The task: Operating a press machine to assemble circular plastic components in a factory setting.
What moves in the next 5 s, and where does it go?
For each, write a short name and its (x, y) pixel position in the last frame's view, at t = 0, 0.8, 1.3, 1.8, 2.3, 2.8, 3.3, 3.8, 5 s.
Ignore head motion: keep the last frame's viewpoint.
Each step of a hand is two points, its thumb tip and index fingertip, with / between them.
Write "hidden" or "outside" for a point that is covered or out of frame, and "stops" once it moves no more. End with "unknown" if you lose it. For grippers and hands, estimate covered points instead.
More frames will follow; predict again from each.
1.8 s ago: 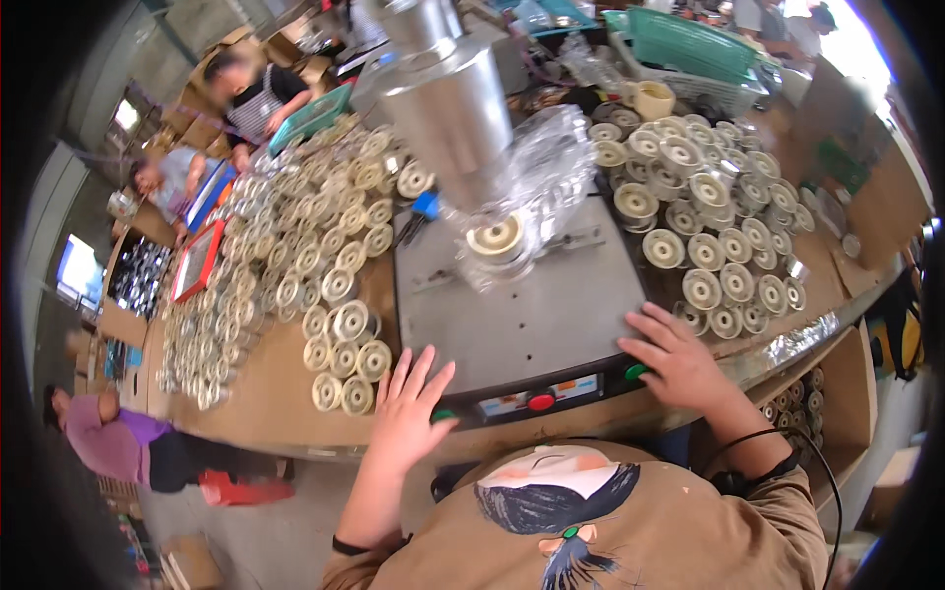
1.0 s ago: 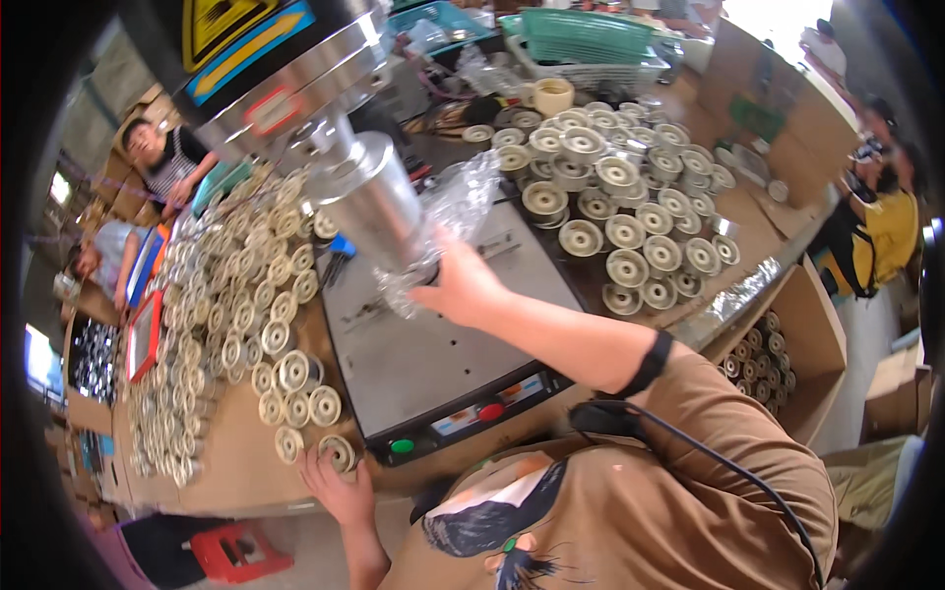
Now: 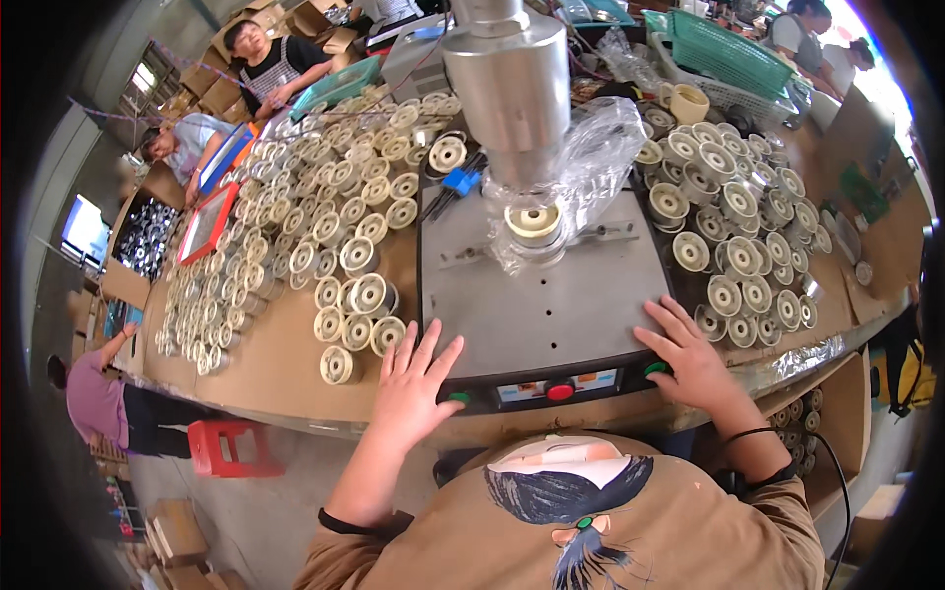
cream plastic wheel: (532, 217) (674, 245) (752, 267) hidden hidden hidden hidden hidden hidden
cream plastic wheel: (337, 363) (386, 359) (509, 227) (512, 219) (596, 255) (675, 294) (737, 330) hidden hidden
cream plastic wheel: hidden hidden (348, 375) (348, 375) (411, 319) (475, 263) (531, 217) (526, 224) (564, 208)
cream plastic wheel: hidden hidden hidden hidden hidden hidden (360, 334) (360, 334) (492, 234)
left hand: (456, 411)/(463, 346) (405, 381)/(383, 356) (515, 254)/(516, 209) (455, 394)/(469, 333) (360, 351)/(314, 337) (359, 350)/(323, 339) (540, 243)/(535, 197) (470, 398)/(477, 333) (505, 259)/(492, 211)
right hand: (656, 379)/(638, 334) (515, 246)/(553, 191) (737, 268)/(759, 258) (648, 381)/(631, 334) (625, 372)/(626, 319) (521, 241)/(554, 187) (717, 349)/(743, 323) (657, 379)/(649, 331) (551, 231)/(580, 181)

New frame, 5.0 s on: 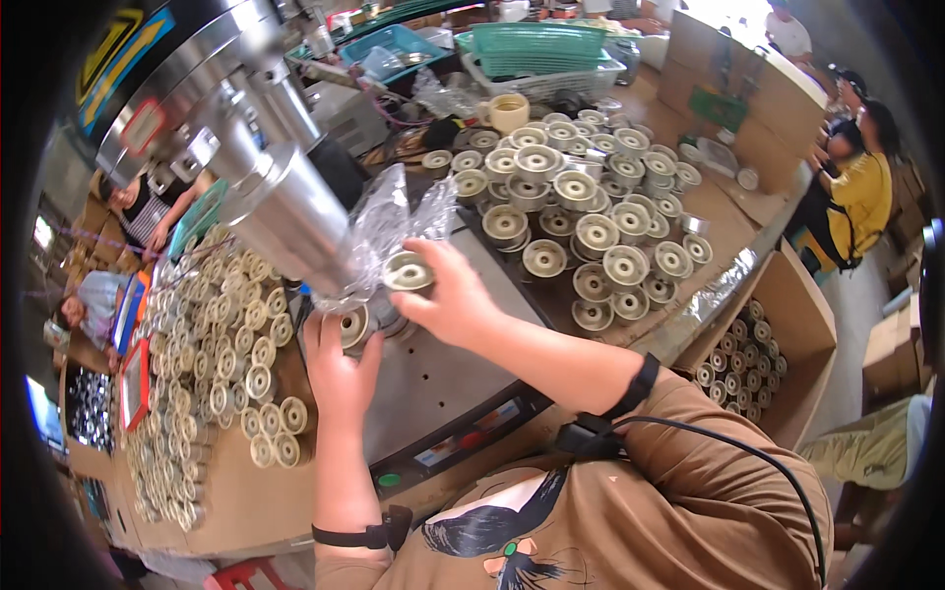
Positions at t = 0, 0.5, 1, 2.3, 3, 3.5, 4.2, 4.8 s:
cream plastic wheel: (408, 271) (606, 221) hidden hidden hidden hidden hidden hidden
cream plastic wheel: (349, 324) (373, 299) hidden (540, 252) (552, 241) stops
cream plastic wheel: hidden hidden hidden (384, 304) hidden hidden (749, 247) (736, 243)
left hand: (372, 340)/(343, 303) (388, 386)/(347, 333) (316, 451)/(284, 432) (389, 343)/(360, 296) (314, 438)/(275, 424) (327, 456)/(303, 439) (400, 323)/(371, 278) (366, 453)/(321, 418)
right hand: (398, 301)/(410, 242) (571, 289)/(565, 240) (540, 395)/(506, 354) (539, 275)/(531, 256) (541, 394)/(499, 355) (389, 329)/(391, 266) (701, 249)/(720, 235) (702, 252)/(727, 244)

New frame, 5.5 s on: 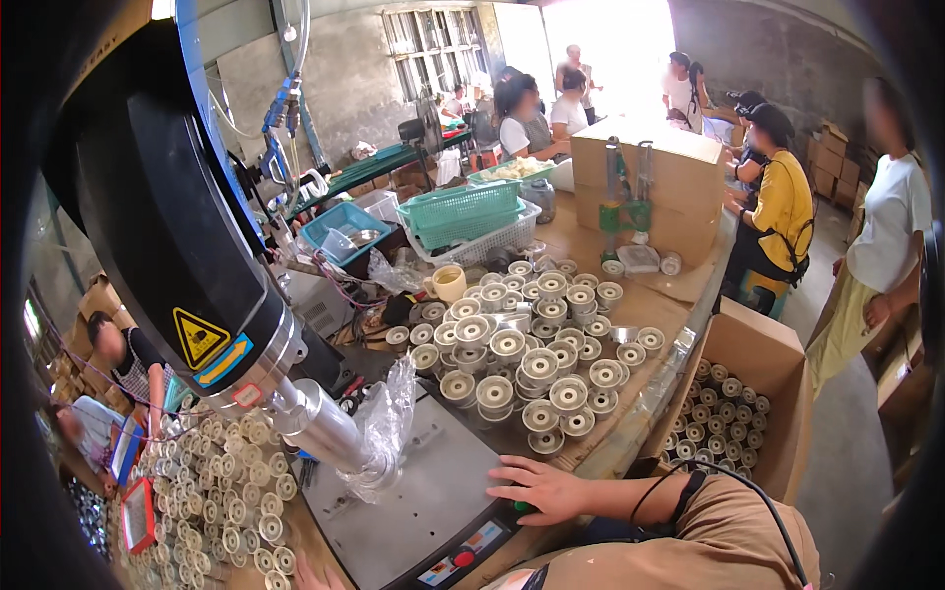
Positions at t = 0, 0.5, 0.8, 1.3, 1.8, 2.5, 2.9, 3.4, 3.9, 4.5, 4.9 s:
cream plastic wheel: (363, 456) (366, 452) (368, 449) (672, 351) hidden hidden hidden hidden hidden hidden hidden
cream plastic wheel: hidden hidden (303, 572) (300, 544) (355, 464) hidden hidden (381, 450) (494, 368) hidden hidden
cream plastic wheel: hidden hidden hidden hidden hidden (279, 582) (275, 582) (334, 509) (374, 450) (372, 458) (410, 454)
cream plastic wheel: hidden hidden hidden hidden hidden (263, 557) (263, 557) (263, 557) (263, 557) (263, 557) (270, 530)
left hand: (334, 568)/(298, 551) (311, 563)/(275, 559) (329, 574)/(288, 568) (323, 538)/(284, 536) (370, 478)/(340, 446) outside/(362, 561) (301, 578)/(273, 569) (349, 520)/(314, 493) (384, 465)/(368, 432) outside/(379, 555) (297, 540)/(262, 520)
right hand: (524, 520)/(490, 492) (393, 474)/(383, 426) (363, 474)/(368, 425) (660, 355)/(680, 341) (585, 385)/(602, 350) (524, 517)/(474, 498) (462, 503)/(437, 463) (381, 475)/(384, 427) (503, 393)/(492, 374) (534, 504)/(492, 481) (521, 510)/(485, 486)

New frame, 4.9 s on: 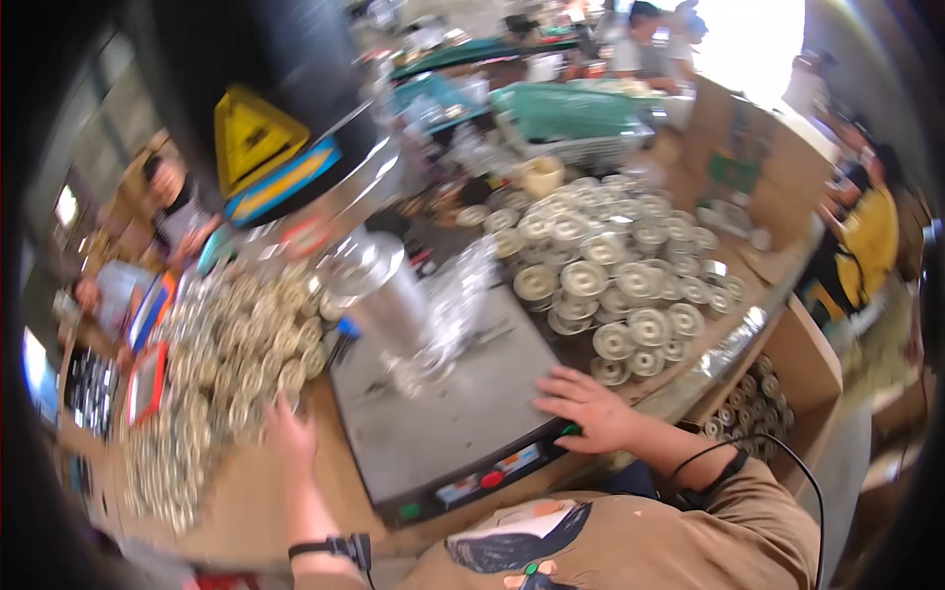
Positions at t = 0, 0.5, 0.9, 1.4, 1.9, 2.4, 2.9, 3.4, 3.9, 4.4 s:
cream plastic wheel: (469, 346) (524, 350) (568, 352) hidden hidden hidden hidden hidden hidden hidden
cream plastic wheel: (286, 403) (330, 400) (421, 336) (417, 338) (435, 342) (455, 346) (477, 351) (688, 275) hidden hidden
cream plastic wheel: hidden hidden hidden hidden hidden (310, 429) (389, 350) (406, 344) (410, 344) hidden
left hand: (313, 416)/(281, 391) (356, 412)/(315, 378) (433, 365)/(420, 327) (425, 491)/(409, 436) (324, 430)/(288, 408) (329, 434)/(306, 424) (397, 370)/(375, 330) (425, 361)/(402, 321) (414, 512)/(404, 451) (303, 446)/(269, 426)
right hand: (565, 439)/(541, 402) (416, 365)/(432, 302) (560, 381)/(568, 340) (583, 421)/(560, 395) (547, 442)/(528, 399) (475, 388)/(466, 345) (476, 379)/(484, 323) (679, 278)/(692, 262) (580, 440)/(543, 413) (563, 431)/(540, 398)

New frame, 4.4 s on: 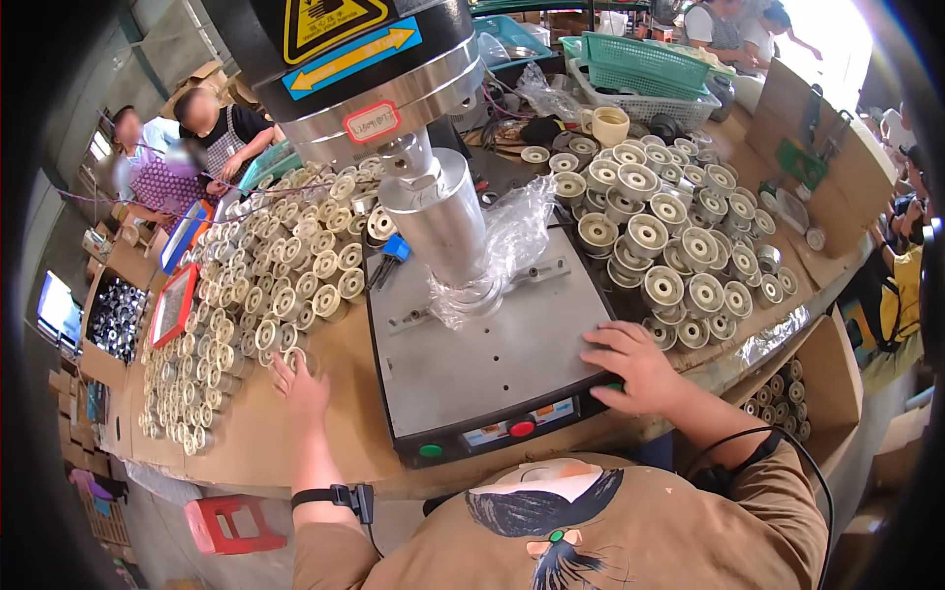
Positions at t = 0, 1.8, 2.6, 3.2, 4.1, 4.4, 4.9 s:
cream plastic wheel: (294, 360) (458, 275) (527, 282) (590, 288) hidden hidden hidden
cream plastic wheel: hidden (327, 299) (343, 320) (469, 274) hidden hidden (451, 279)
left hand: (326, 374)/(294, 351) (430, 466)/(393, 404) (359, 333)/(334, 312) (469, 297)/(459, 247) (452, 454)/(431, 396) (450, 443)/(425, 386) (226, 392)/(229, 391)
right hand: (600, 391)/(584, 351) (621, 400)/(602, 356) (594, 374)/(582, 333) (576, 326)/(586, 276) (624, 395)/(601, 357) (586, 347)/(580, 317) (584, 358)/(583, 320)

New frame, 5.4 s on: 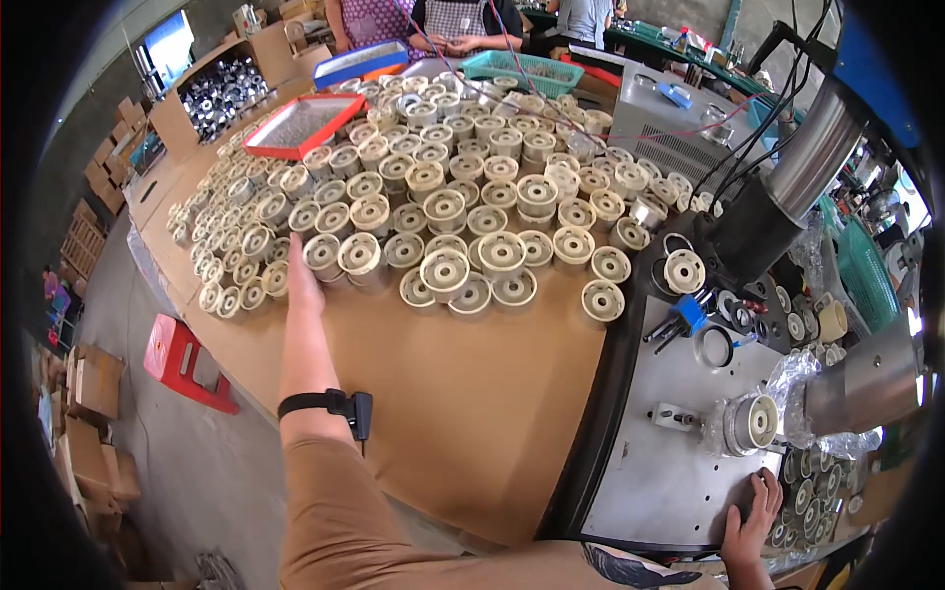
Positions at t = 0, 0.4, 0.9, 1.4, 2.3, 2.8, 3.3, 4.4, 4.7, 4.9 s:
bunch of cream plastic wheels: (428, 258) (432, 271) (448, 276) (469, 293) (514, 350) (533, 386) (596, 438) stops
left hand: (293, 235)/(312, 225) (313, 216)/(341, 222) (371, 202)/(395, 208) (428, 205)/(445, 211) (462, 247)/(478, 242) (474, 271)/(490, 264) (416, 263)/(423, 252) (503, 454)/(474, 426) (499, 462)/(475, 440) (495, 463)/(468, 436)
right hand: (734, 511)/(756, 479) (736, 515)/(757, 482) (734, 516)/(757, 483) (728, 517)/(754, 483) (720, 517)/(750, 481) (721, 512)/(750, 477) (712, 506)/(736, 480) (703, 494)/(730, 466) (698, 508)/(730, 471) (699, 511)/(730, 475)

